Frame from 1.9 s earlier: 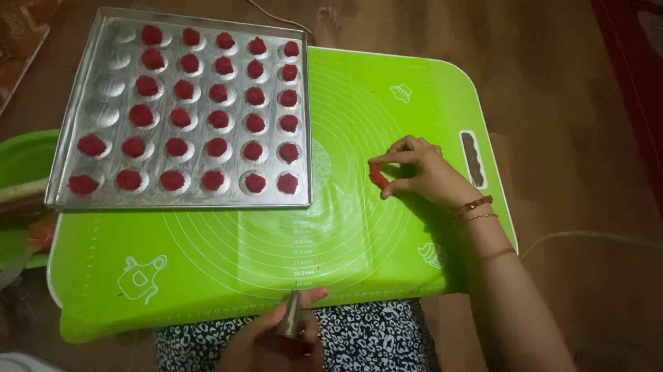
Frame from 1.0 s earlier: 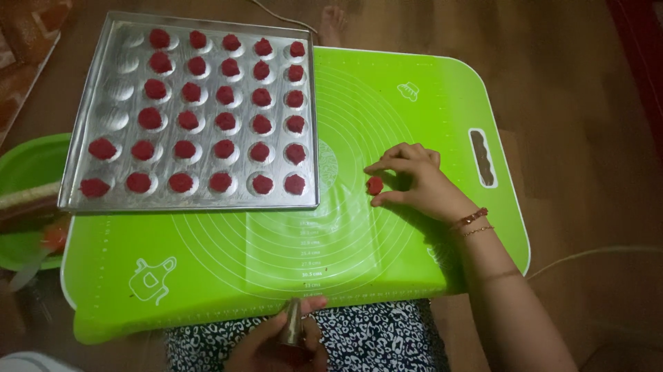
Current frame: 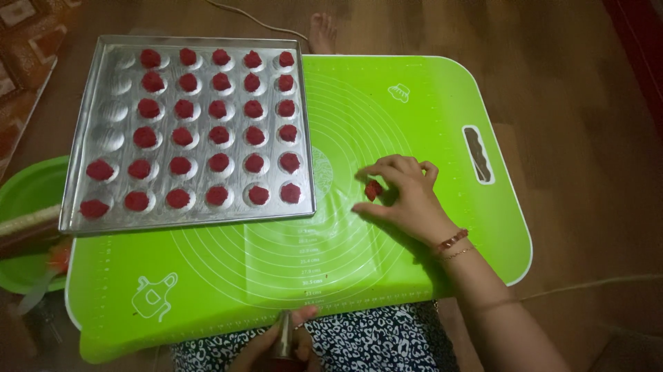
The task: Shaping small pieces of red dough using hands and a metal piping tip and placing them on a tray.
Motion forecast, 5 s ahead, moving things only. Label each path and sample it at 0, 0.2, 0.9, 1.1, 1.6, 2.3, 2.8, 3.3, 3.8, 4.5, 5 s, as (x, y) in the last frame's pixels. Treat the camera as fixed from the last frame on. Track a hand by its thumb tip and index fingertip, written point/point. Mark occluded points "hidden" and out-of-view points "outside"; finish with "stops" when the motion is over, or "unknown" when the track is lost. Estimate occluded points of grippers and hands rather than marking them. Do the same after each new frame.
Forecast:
metal piping tip: (284, 339) (283, 337) (277, 341) (277, 342) (275, 344) (405, 167) (402, 166) (407, 168) (401, 164) stops
piece of red dough: (373, 190) (372, 189) (375, 189) (375, 190) (375, 191) (391, 176) (403, 165) (408, 166) (403, 161) (385, 145) (382, 151)
left hand: (276, 331)/(316, 315) (272, 332)/(313, 313) (266, 336)/(309, 316) (266, 336)/(308, 319) (267, 339)/(307, 321) (390, 154)/(413, 153) (382, 149)/(413, 147) (404, 147)/(414, 154) (396, 142)/(402, 154) (400, 142)/(413, 147) (399, 143)/(411, 148)
right hand: (357, 213)/(363, 180) (361, 211)/(363, 184) (369, 209)/(377, 186) (370, 206)/(375, 190) (368, 209)/(378, 182) (406, 188)/(398, 169) (416, 181)/(414, 170) (408, 169)/(413, 157) (402, 174)/(403, 153) (409, 165)/(404, 154) (407, 165)/(405, 153)

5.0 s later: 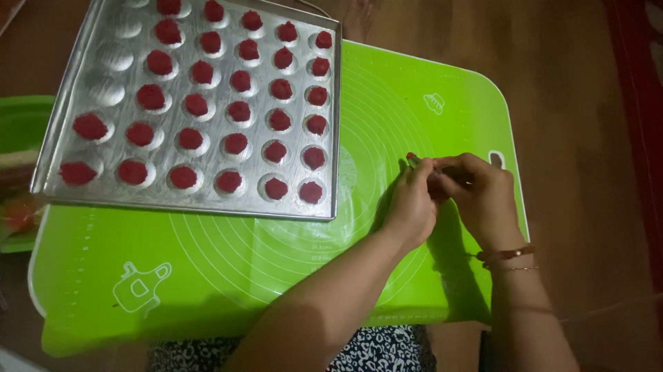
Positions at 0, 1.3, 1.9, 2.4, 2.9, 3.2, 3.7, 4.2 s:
metal piping tip: (427, 175) (427, 171) (429, 171) (431, 168) (431, 188) (441, 190) (333, 324) (278, 299)
piece of red dough: (411, 157) (401, 147) (400, 148) (403, 146) (399, 163) (402, 159) (413, 195) (413, 205)
left hand: (432, 152)/(440, 161) (422, 158)/(437, 162) (412, 153)/(425, 155) (415, 151)/(434, 160) (414, 163)/(419, 161) (421, 176)/(426, 165) (333, 295)/(382, 299) (275, 269)/(324, 263)
right hand: (437, 179)/(437, 165) (429, 168)/(441, 170) (428, 186)/(423, 165) (429, 173)/(436, 169) (428, 192)/(428, 179) (496, 190)/(488, 157) (421, 253)/(420, 172) (422, 233)/(401, 189)

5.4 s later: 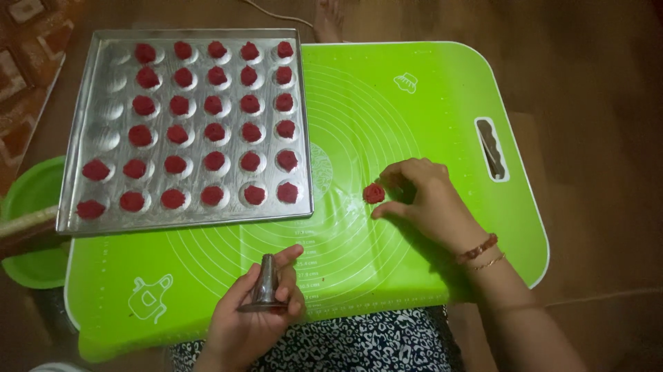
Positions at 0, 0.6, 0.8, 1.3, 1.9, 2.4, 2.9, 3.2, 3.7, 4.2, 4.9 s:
metal piping tip: (265, 286) (268, 292) (269, 292) (270, 292) (281, 284) (279, 283) stops
piece of red dough: (374, 193) (374, 193) (376, 192) (381, 200) (379, 205) (383, 208) (385, 208) (382, 206) stops
right hand: (376, 217)/(382, 182) (373, 207)/(386, 191) (379, 208)/(384, 194) (396, 222)/(401, 177) (390, 219)/(396, 202) (397, 225)/(401, 211) (417, 217)/(420, 190) (359, 211)/(392, 207) (386, 215)/(414, 184) (386, 214)/(413, 172) (389, 217)/(382, 166)

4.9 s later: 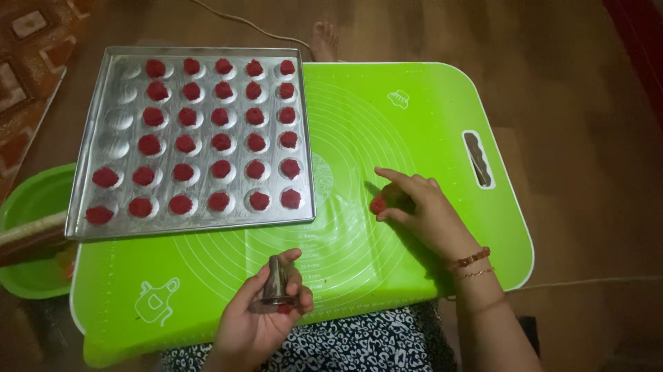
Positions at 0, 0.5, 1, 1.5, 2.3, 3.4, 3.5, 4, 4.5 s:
metal piping tip: (276, 283) (275, 283) (278, 284) (197, 333) (380, 192) (386, 156) stops
piece of red dough: (378, 206) (376, 201) (382, 208) (212, 213) (376, 195) hidden hidden (357, 140) (356, 143)
left hand: (267, 268)/(299, 253) (266, 268)/(300, 254) (271, 271)/(303, 257) (181, 314)/(214, 289) (353, 179)/(390, 175) (388, 144)/(393, 151) (386, 141)/(390, 145) (380, 144)/(386, 156) (372, 145)/(380, 152)
right hand: (383, 219)/(375, 172) (375, 224)/(376, 178) (374, 225)/(376, 204) (212, 233)/(207, 207) (380, 223)/(370, 210) (393, 163)/(390, 152) (392, 158)/(390, 150) (389, 156)/(391, 152) (389, 164)/(384, 151)

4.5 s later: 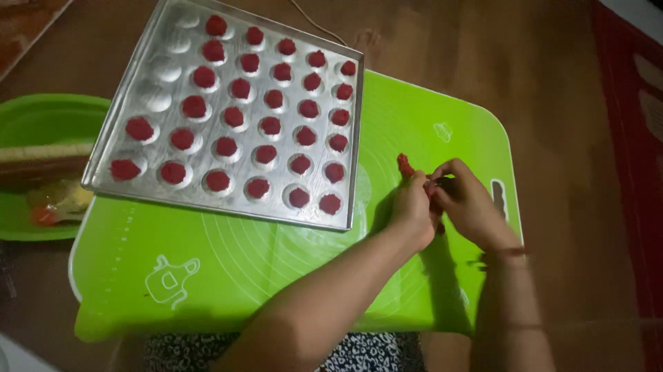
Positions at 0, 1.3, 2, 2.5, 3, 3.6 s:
metal piping tip: (428, 186) (427, 184) (500, 253) (503, 289) (503, 292) (497, 293)
left hand: (417, 171)/(425, 182) (410, 169)/(424, 174) (493, 232)/(518, 251) (518, 277)/(542, 307) (513, 277)/(528, 301) (506, 276)/(519, 292)
right hand: (433, 197)/(431, 182) (432, 189)/(435, 167) (465, 190)/(464, 158) (408, 187)/(409, 138) (409, 180)/(413, 146) (408, 176)/(412, 159)

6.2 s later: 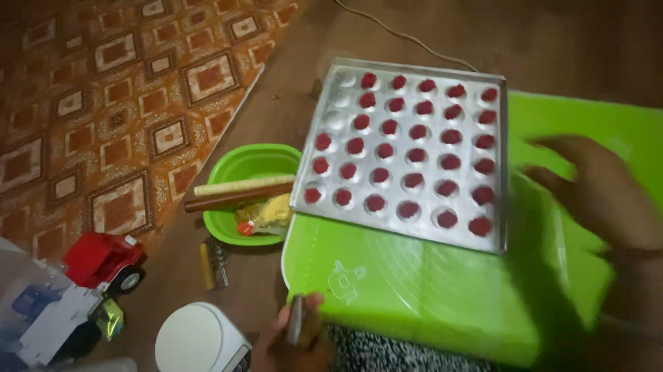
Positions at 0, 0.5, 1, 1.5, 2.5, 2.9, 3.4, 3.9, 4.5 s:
metal piping tip: (295, 320) (516, 281) (533, 234) (595, 231) (594, 215) (597, 228) (578, 221) (572, 211) (586, 225)
small scrap of red dough: hidden (575, 272) (641, 262) hidden hidden hidden hidden (552, 192) (550, 197)
left hand: (294, 308)/(323, 292) (498, 249)/(523, 260) (516, 215)/(558, 214) (571, 205)/(616, 219) (600, 190)/(611, 205) (600, 211)/(613, 215) (572, 209)/(591, 212) (570, 197)/(562, 196) (561, 209)/(574, 212)
right hand: (529, 179)/(536, 151) (570, 284)/(565, 261) (603, 274)/(623, 258) (628, 257)/(613, 228) (593, 245)/(583, 231) (597, 240)/(613, 223) (585, 233)/(585, 221) (579, 213)/(587, 211) (585, 226)/(584, 213)

